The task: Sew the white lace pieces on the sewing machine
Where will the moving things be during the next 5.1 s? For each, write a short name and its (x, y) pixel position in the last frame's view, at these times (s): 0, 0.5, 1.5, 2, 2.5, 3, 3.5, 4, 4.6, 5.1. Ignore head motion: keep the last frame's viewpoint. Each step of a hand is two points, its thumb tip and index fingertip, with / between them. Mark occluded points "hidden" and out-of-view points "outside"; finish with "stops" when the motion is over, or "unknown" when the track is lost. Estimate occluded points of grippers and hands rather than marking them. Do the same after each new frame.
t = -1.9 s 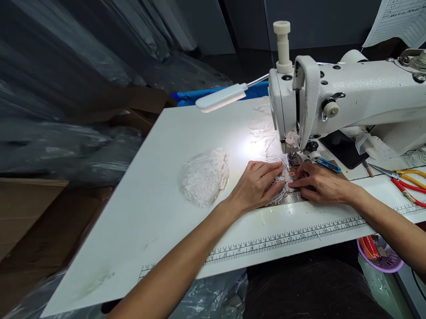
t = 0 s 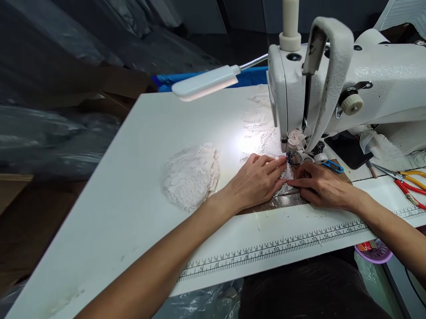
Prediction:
white lace piece: (278, 172) (280, 170) (281, 170) (278, 166) (278, 165) (274, 158) (275, 157) (274, 152) stops
left hand: (285, 178)/(287, 167) (286, 178)/(288, 164) (285, 179)/(288, 164) (285, 179)/(288, 164) (285, 178)/(288, 166) (284, 177)/(288, 171) (284, 172)/(288, 166) (287, 167)/(287, 160) (284, 170)/(285, 173) (282, 163)/(284, 166)
right hand: (300, 187)/(285, 184) (299, 185)/(284, 183) (297, 186)/(284, 184) (299, 185)/(284, 182) (298, 185)/(283, 182) (298, 184)/(283, 182) (298, 180)/(283, 175) (298, 174)/(286, 170) (305, 168)/(299, 171) (302, 172)/(293, 170)

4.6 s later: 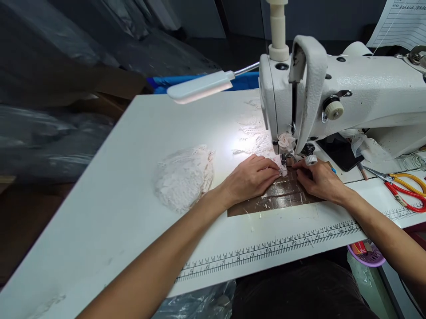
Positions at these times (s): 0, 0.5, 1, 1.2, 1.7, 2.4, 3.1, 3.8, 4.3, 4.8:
white lace piece: (268, 156) (266, 153) (265, 153) (266, 153) (269, 155) (269, 155) (270, 160) (267, 150) stops
blue thread snips: (329, 167) (329, 167) (329, 167) (329, 167) (329, 167) (323, 165) (319, 163) (299, 166) (283, 164) (283, 162)
left hand: (277, 172)/(278, 175) (275, 165)/(277, 168) (275, 164)/(277, 167) (278, 168)/(280, 171) (280, 172)/(283, 175) (281, 173)/(282, 176) (279, 175)/(284, 177) (280, 167)/(276, 158) (277, 164)/(275, 156) (277, 163)/(277, 154)
right hand: (298, 170)/(292, 174) (296, 174)/(287, 172) (293, 181)/(280, 174) (293, 182)/(280, 175) (293, 183)/(281, 182) (299, 172)/(286, 168) (313, 163)/(309, 159) (300, 167)/(303, 175) (281, 166)/(290, 166) (282, 163)/(287, 162)

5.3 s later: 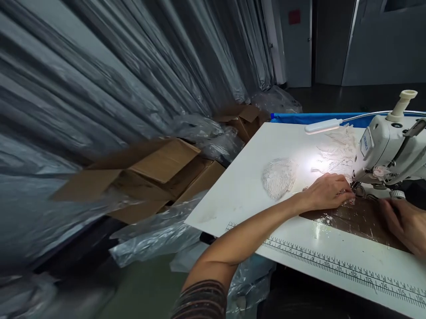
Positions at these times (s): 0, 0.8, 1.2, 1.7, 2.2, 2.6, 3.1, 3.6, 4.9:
white lace piece: (339, 175) (347, 185) (350, 181) (352, 181) (348, 183) (349, 181) (347, 180) (345, 178) (340, 165)
left hand: (353, 197)/(350, 197) (343, 200)/(350, 199) (352, 190)/(348, 191) (352, 191)/(348, 195) (349, 198)/(348, 198) (351, 195)/(350, 198) (350, 197)/(347, 199) (347, 199)/(347, 201) (346, 194)/(348, 188)
right hand: (379, 202)/(382, 208) (374, 207)/(366, 204) (367, 198)/(360, 197) (368, 200)/(360, 199) (371, 199)/(362, 198) (371, 199)/(363, 199) (362, 205)/(349, 200) (359, 206)/(347, 198) (375, 197)/(368, 195)

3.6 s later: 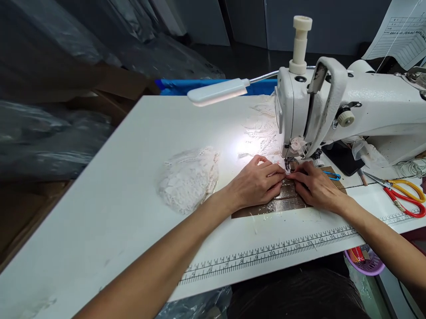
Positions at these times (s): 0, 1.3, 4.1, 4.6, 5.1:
white lace piece: (274, 159) (265, 145) (272, 152) stops
white lace piece: hidden (191, 176) (261, 212) (294, 239) (267, 193)
left hand: (281, 180)/(284, 181) (280, 175)/(283, 167) (248, 190)/(247, 192) (293, 219)/(298, 208) (266, 162)/(267, 156)
right hand: (295, 182)/(284, 177) (306, 169)/(301, 168) unknown

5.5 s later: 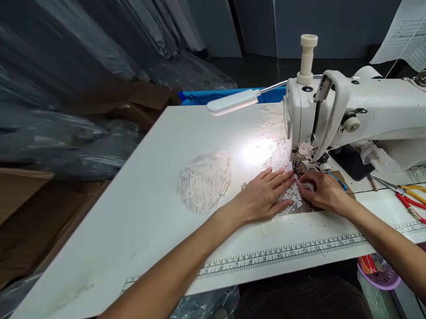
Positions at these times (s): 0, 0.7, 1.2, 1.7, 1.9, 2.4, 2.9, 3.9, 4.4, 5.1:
white lace piece: (286, 193) (279, 194) (281, 190) (282, 190) (283, 191) (284, 189) (283, 186) (283, 179) (283, 178) (282, 173)
left hand: (292, 202)/(295, 180) (295, 193)/(298, 189) (291, 192)/(295, 194) (291, 192)/(297, 193) (292, 192)/(297, 194) (293, 190)/(295, 191) (291, 192)/(294, 182) (290, 184)/(294, 174) stops
right hand: (299, 187)/(298, 184) (297, 194)/(292, 193) (303, 186)/(293, 181) (305, 187)/(292, 180) (308, 186)/(295, 180) (305, 196)/(293, 193) (308, 196)/(294, 193) (303, 190)/(294, 186) (302, 192)/(291, 185) (303, 190)/(290, 184)

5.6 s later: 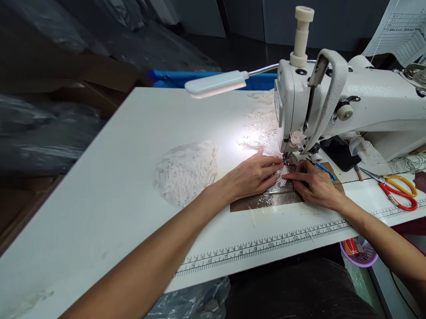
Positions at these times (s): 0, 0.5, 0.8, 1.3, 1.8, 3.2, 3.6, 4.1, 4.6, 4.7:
white lace piece: (273, 163) (273, 161) (273, 159) (272, 155) (272, 154) (271, 157) (272, 156) (269, 151) (269, 144) (269, 144)
left hand: (278, 174)/(285, 169) (278, 173)/(284, 166) (279, 169)/(283, 161) (280, 165)/(281, 158) (279, 165)/(278, 169) (281, 174)/(282, 175) (279, 174)/(283, 175) (280, 173)/(283, 170) (280, 173)/(283, 165) (280, 172)/(283, 164)
right hand: (294, 181)/(280, 177) (292, 180)/(280, 175) (291, 178)/(280, 171) (298, 171)/(288, 166) (303, 171)/(294, 170) (296, 175)/(284, 169) (294, 177)/(283, 171) (292, 175)/(285, 168) (301, 155)/(303, 169) (300, 158)/(301, 168)

